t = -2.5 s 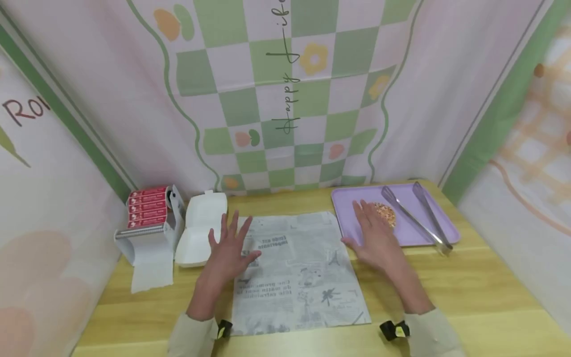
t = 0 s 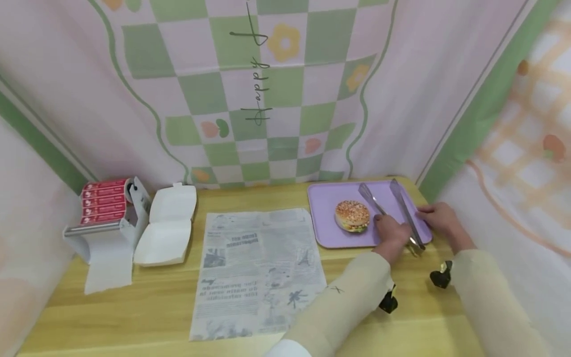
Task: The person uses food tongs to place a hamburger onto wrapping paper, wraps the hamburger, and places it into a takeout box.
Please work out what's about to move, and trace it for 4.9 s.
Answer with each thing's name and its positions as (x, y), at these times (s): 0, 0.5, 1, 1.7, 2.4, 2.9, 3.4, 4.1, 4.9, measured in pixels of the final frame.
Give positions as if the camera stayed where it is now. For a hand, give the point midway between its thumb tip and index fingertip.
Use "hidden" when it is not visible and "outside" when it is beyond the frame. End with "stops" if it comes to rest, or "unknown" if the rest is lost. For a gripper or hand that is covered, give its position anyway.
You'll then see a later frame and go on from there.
metal food tongs: hidden hidden (403, 205) (380, 202) (337, 216) (332, 222) (330, 227) (330, 227) (309, 229)
sesame bun hamburger: (352, 216) (352, 216) (352, 216) (352, 216) (352, 216) (352, 216) (352, 216) (352, 217) (338, 217)

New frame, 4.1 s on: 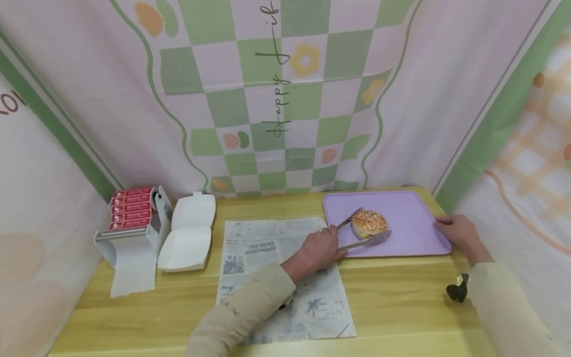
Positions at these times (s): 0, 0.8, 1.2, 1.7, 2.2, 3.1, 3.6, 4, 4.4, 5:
metal food tongs: (348, 235) (329, 235) (305, 240) (277, 252) (251, 260) (241, 266) (240, 268) (239, 267) (237, 267) (233, 265)
sesame bun hamburger: (369, 225) (355, 225) (333, 232) (306, 243) (283, 249) (273, 255) stops
left hand: (350, 239) (328, 243) (304, 248) (276, 257) (253, 263) (245, 269) (245, 270) (240, 269) (237, 269) (233, 268)

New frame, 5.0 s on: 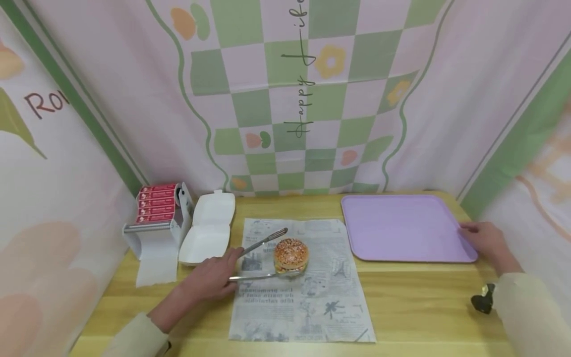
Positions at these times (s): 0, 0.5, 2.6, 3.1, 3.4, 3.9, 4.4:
metal food tongs: (252, 263) (262, 256) (377, 223) (373, 227) (378, 228) stops
left hand: (251, 265) (264, 262) (382, 231) (384, 235) (391, 234) (386, 255) (271, 241)
right hand: (474, 228) (471, 227) (476, 233) (476, 232) (476, 232) (451, 212) (352, 197)

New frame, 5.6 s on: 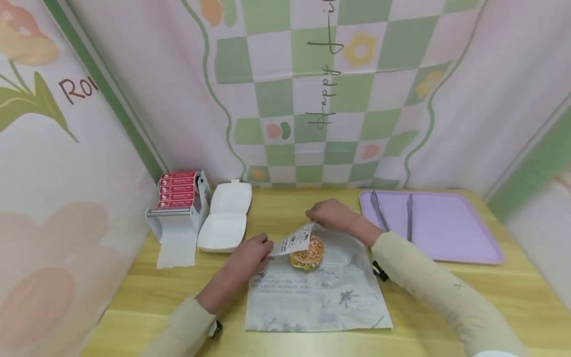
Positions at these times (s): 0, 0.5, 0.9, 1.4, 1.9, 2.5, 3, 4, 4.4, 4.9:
newsprint-patterned wrapping paper: (314, 275) (316, 275) (319, 278) (322, 279) (318, 279) (307, 272) (307, 270) (313, 270) (315, 270) (328, 273)
left hand: (282, 254) (291, 260) (319, 247) (325, 252) (325, 253) (321, 250) (309, 238) (330, 251) stops
right hand: (325, 219) (320, 222) (318, 222) (376, 266) (368, 277) (326, 242) (318, 236) (357, 223) (356, 216) (361, 267)

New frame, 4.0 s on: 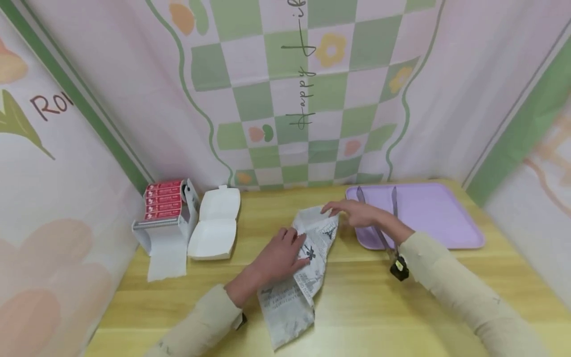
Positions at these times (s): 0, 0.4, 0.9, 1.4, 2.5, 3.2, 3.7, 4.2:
newsprint-patterned wrapping paper: (303, 268) (305, 268) (316, 270) (320, 270) (310, 270) (307, 260) (314, 258) (315, 259)
left hand: (319, 248) (319, 251) (316, 250) (317, 250) (320, 251) (327, 255) (329, 262) (331, 257)
right hand: (344, 218) (343, 212) (349, 261) (371, 276) (335, 228) (339, 233) (352, 244) (354, 256)

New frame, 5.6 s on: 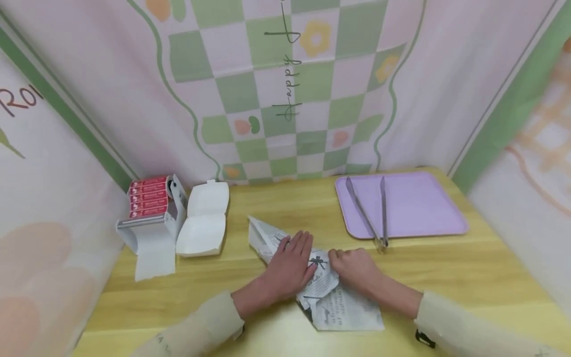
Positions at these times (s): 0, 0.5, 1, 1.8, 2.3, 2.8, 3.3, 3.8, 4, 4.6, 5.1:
newsprint-patterned wrapping paper: (317, 274) (319, 269) (304, 265) (302, 260) (299, 259) (301, 260) (306, 259) stops
left hand: (326, 250) (325, 248) (303, 242) (300, 236) unknown
right hand: (352, 255) (366, 257) (337, 254) (317, 252) (317, 256) (311, 259) (314, 244) (314, 242) (326, 252) (328, 241) (315, 249)

